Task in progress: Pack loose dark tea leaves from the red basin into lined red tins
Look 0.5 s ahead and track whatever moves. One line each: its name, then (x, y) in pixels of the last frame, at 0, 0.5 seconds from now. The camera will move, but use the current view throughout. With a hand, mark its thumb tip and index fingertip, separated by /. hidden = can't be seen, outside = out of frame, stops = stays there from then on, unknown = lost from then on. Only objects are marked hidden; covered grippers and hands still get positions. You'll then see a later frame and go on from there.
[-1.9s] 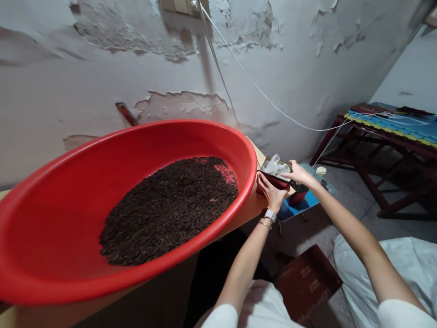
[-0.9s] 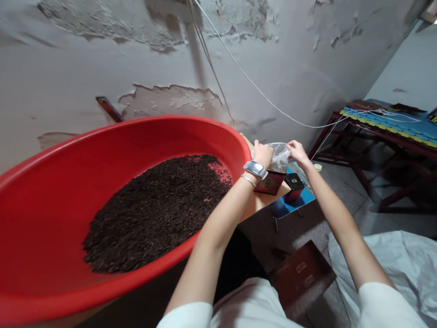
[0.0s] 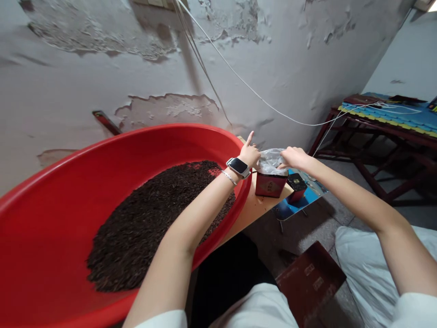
right hand: (278, 169)/(283, 162) (277, 181)/(279, 159)

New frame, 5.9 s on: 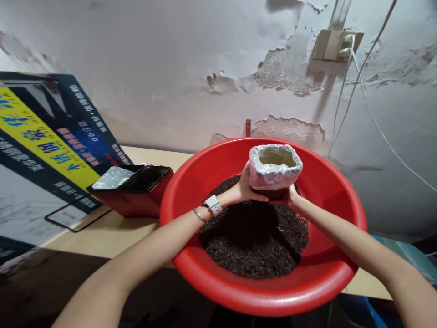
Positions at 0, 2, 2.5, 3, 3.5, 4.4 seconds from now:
red tea tin: (274, 180) (262, 175) (266, 180) (270, 189) (269, 184) (284, 189)
clear plastic liner bag: (275, 164) (264, 163) (270, 170) (274, 182) (271, 178) (283, 181)
left hand: (267, 200)/(255, 157) (262, 185)/(246, 165) (265, 191)/(253, 170) (266, 201)/(258, 179) (262, 197)/(253, 177) (253, 196)/(246, 183)

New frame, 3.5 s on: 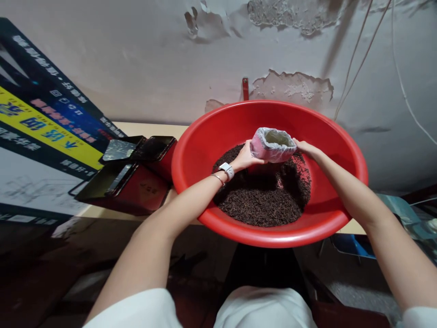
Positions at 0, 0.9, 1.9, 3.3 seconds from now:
red tea tin: (272, 150) (287, 155) (278, 158) (278, 158)
clear plastic liner bag: (274, 144) (286, 147) (276, 153) (275, 153)
left hand: (267, 163)/(256, 143) (257, 162)/(249, 151) unknown
right hand: (291, 142)/(292, 151) (301, 141)/(301, 138) (288, 143)/(289, 142) (283, 137)/(283, 142)

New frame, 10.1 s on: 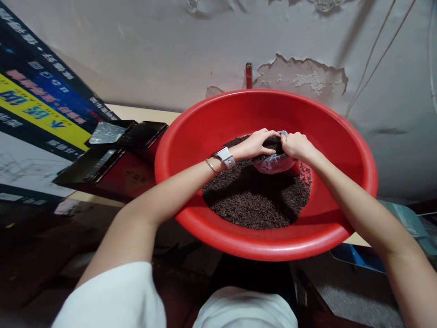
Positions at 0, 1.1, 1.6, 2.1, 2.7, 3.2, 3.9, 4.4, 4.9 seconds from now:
handful of dark tea leaves: (272, 144) hidden hidden (264, 193) (269, 140) hidden hidden (273, 203) (285, 202)

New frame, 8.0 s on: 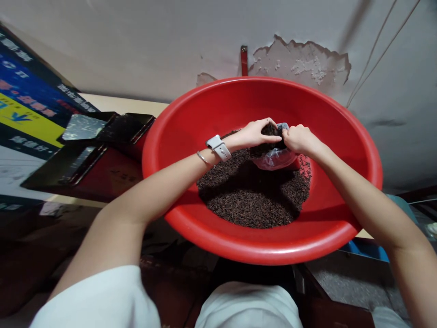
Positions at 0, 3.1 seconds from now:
clear plastic liner bag: (274, 154) (273, 143)
left hand: (279, 136)/(278, 129) (224, 165)/(215, 158)

